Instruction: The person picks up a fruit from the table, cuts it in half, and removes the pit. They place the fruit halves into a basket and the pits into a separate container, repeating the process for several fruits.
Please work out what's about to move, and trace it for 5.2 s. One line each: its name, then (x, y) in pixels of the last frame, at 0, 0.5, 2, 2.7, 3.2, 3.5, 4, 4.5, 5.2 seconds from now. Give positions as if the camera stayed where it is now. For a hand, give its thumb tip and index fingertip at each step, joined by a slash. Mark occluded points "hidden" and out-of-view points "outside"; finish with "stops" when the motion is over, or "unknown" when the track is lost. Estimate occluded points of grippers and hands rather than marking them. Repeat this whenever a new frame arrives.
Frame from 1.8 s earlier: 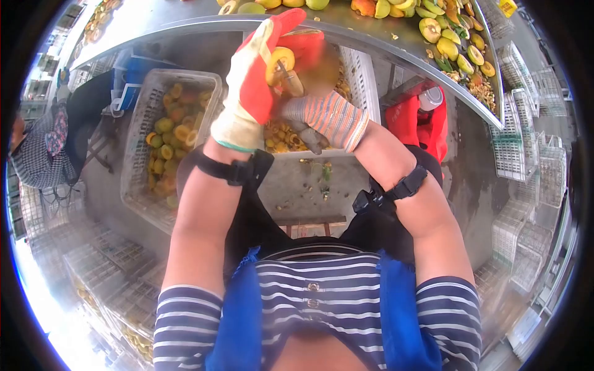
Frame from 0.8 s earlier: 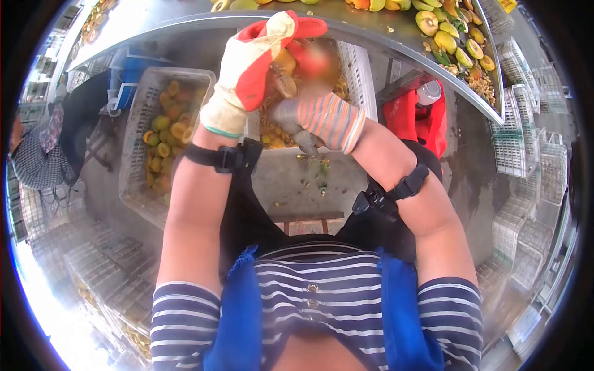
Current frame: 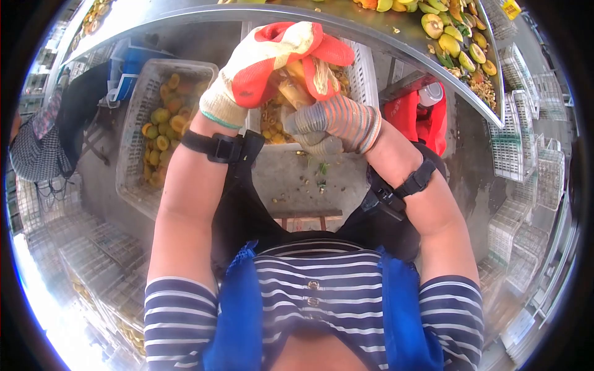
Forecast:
wooden-handled pitting knife: (291, 92) (324, 96) (317, 57) (318, 67) (321, 76) (313, 79) (314, 72) (301, 88) outside
yellow peach half: (294, 70) (223, 53) hidden hidden hidden hidden hidden hidden hidden
yellow-orange peach half: hidden hidden (291, 38) (319, 45) (326, 53) (318, 56) (294, 52) (313, 68) hidden
left hand: (304, 43)/(330, 44) (213, 13)/(236, 13) (283, 0)/outside (321, 5)/(342, 14) (330, 27)/(340, 27) (322, 20)/(351, 30) (281, 3)/(316, 14) (318, 28)/(347, 48) (189, 23)/(193, 15)
right hand: (288, 118)/(281, 115) (326, 117)/(330, 100) (309, 69)/(318, 47) (301, 99)/(291, 93) (308, 111)/(294, 104) (298, 113)/(297, 110) (308, 112)/(291, 105) (284, 128)/(284, 126) (344, 13)/outside

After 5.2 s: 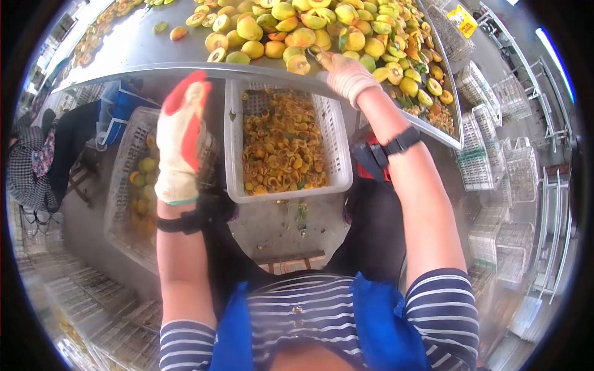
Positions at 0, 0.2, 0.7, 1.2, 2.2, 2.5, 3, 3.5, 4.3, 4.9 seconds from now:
wooden-handled pitting knife: (321, 58) (294, 51) (273, 77) (291, 117) (286, 127) (281, 131) (282, 134) (280, 140) (274, 141) (327, 79)
yellow-green peach half: (297, 64) (291, 59) (259, 114) (268, 113) (287, 113) (288, 113) (286, 122) (282, 127) (285, 126) hidden
left hand: (196, 85)/(197, 76) (230, 68)/(243, 63) (247, 85)/(264, 72) (252, 74)/(284, 72) (290, 76)/(302, 83) (287, 84)/(298, 86) (302, 95)/(303, 100) (294, 97)/(304, 104) (284, 91)/(302, 102) (186, 97)/(190, 89)
right hand: (319, 75)/(316, 56) (291, 67)/(296, 50) (265, 99)/(280, 71) (288, 128)/(298, 107) (276, 146)/(272, 134) (274, 146)/(270, 139) (275, 149)/(272, 147) (271, 156)/(268, 154) (277, 172)/(274, 165) (325, 92)/(322, 81)

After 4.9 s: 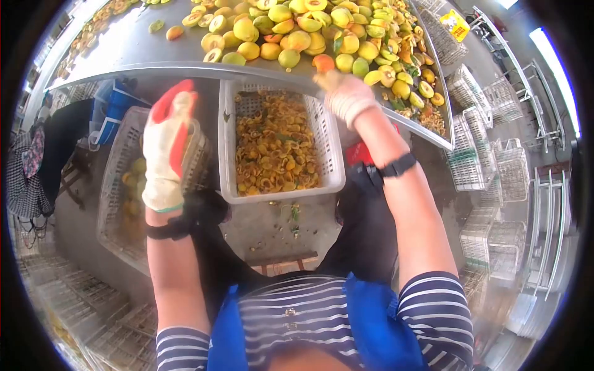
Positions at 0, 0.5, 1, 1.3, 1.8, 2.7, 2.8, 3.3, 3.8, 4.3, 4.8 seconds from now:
wooden-handled pitting knife: (322, 81) (343, 47) (306, 112) (285, 120) (288, 124) (285, 132) (277, 140) (275, 141) (301, 158) (286, 50) (275, 77)
red-orange peach half: (323, 63) (326, 58) (277, 111) (275, 112) (271, 112) (287, 117) (281, 123) (283, 126) (220, 123) hidden hidden
yellow peach half: hidden hidden hidden hidden hidden hidden hidden hidden hidden (292, 41) (263, 103)
left hand: (184, 95)/(187, 88) (241, 69)/(252, 67) (262, 84)/(288, 77) (258, 81)/(281, 78) (262, 83)/(288, 83) (284, 93)/(295, 95) (281, 90)/(296, 92) (289, 91)/(305, 103) (206, 88)/(232, 91) (207, 83)/(214, 75) (231, 84)/(242, 64)
right hand: (320, 94)/(317, 83) (324, 64)/(326, 60) (289, 123)/(300, 97) (284, 131)/(292, 114) (275, 137)/(275, 123) (275, 149)/(271, 149) (269, 156)/(268, 159) (270, 168)/(269, 173) (301, 167)/(299, 159) (279, 61)/(294, 51) (269, 97)/(262, 82)

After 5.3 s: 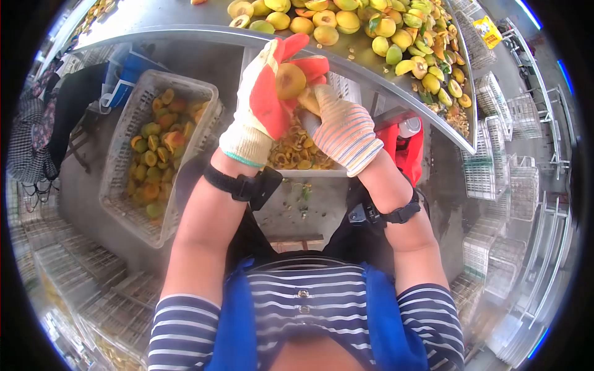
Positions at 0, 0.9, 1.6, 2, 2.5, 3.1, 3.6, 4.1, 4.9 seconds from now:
wooden-handled pitting knife: (309, 100) (302, 117) (300, 122) (300, 106) (296, 114) (304, 117) (296, 117) (335, 100) (325, 27)
yellow peach half: (289, 81) (301, 108) (297, 115) (302, 98) (298, 96) (306, 96) (288, 90) (250, 99) hidden
left hand: (276, 45)/(304, 41) (312, 76)/(323, 92) (314, 83)/(321, 104) (307, 73)/(317, 79) (308, 55)/(325, 67) (315, 60)/(342, 76) (275, 44)/(314, 55) (226, 57)/(253, 60) (193, 47)/(196, 40)
right hand: (302, 104)/(313, 80) (302, 126)/(302, 119) (291, 129)/(293, 119) (292, 124)/(292, 117) (282, 130)/(278, 137) (296, 137)/(293, 137) (289, 147)/(283, 138) (326, 114)/(335, 102) (319, 36)/(324, 23)

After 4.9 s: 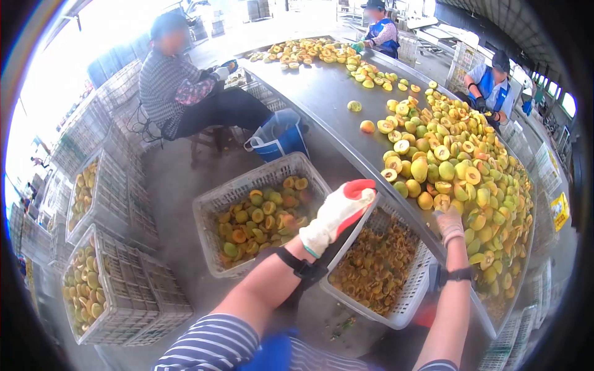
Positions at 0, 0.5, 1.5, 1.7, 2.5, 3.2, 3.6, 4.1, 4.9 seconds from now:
wooden-handled pitting knife: (440, 211) (431, 251) (430, 264) (425, 259) (421, 272) (410, 267) (401, 271) (398, 270) (410, 257)
golden peach half: (442, 201) (416, 250) (420, 234) (421, 240) (422, 251) (421, 257) (415, 266) (414, 270) (393, 251)
left hand: (372, 194)/(372, 186) (415, 247)/(428, 233) (425, 212)/(438, 215) (427, 215)/(441, 217) (433, 228)/(445, 234) (443, 235)/(446, 244) (437, 262)/(435, 262) (443, 257)/(435, 266) (404, 215)/(413, 225)
right hand: (433, 217)/(440, 207) (417, 257)/(423, 248) (420, 271)/(432, 262) (414, 265)/(424, 258) (430, 259)/(407, 270) (394, 276)/(396, 268) (389, 282)/(388, 279) (385, 283)/(384, 280) (395, 266)/(404, 261)

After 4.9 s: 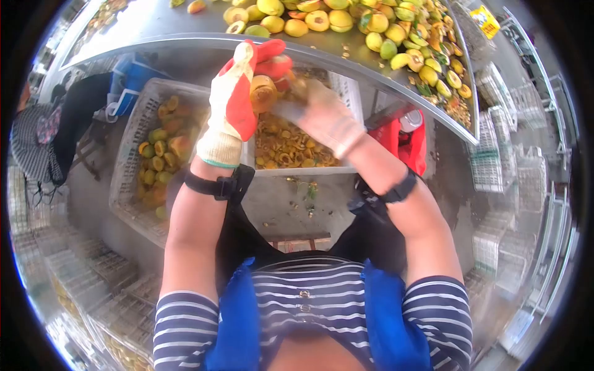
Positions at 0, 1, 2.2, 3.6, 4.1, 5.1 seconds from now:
wooden-handled pitting knife: (297, 88) (333, 14) (305, 93) (308, 102) (312, 104) (360, 43)
large yellow peach half: hidden hidden (288, 81) (304, 86) (319, 91) hidden
left hand: (240, 45)/(270, 50) (264, 44)/(261, 39) (282, 47)/(311, 51) (315, 47)/(331, 54) (338, 58)/(349, 80) (174, 75)/(169, 70)
right hand: (282, 109)/(294, 97) (329, 20)/(338, 12) (315, 96)/(323, 94) (298, 126)/(296, 132) (298, 125)/(306, 131) (350, 62)/(357, 48)

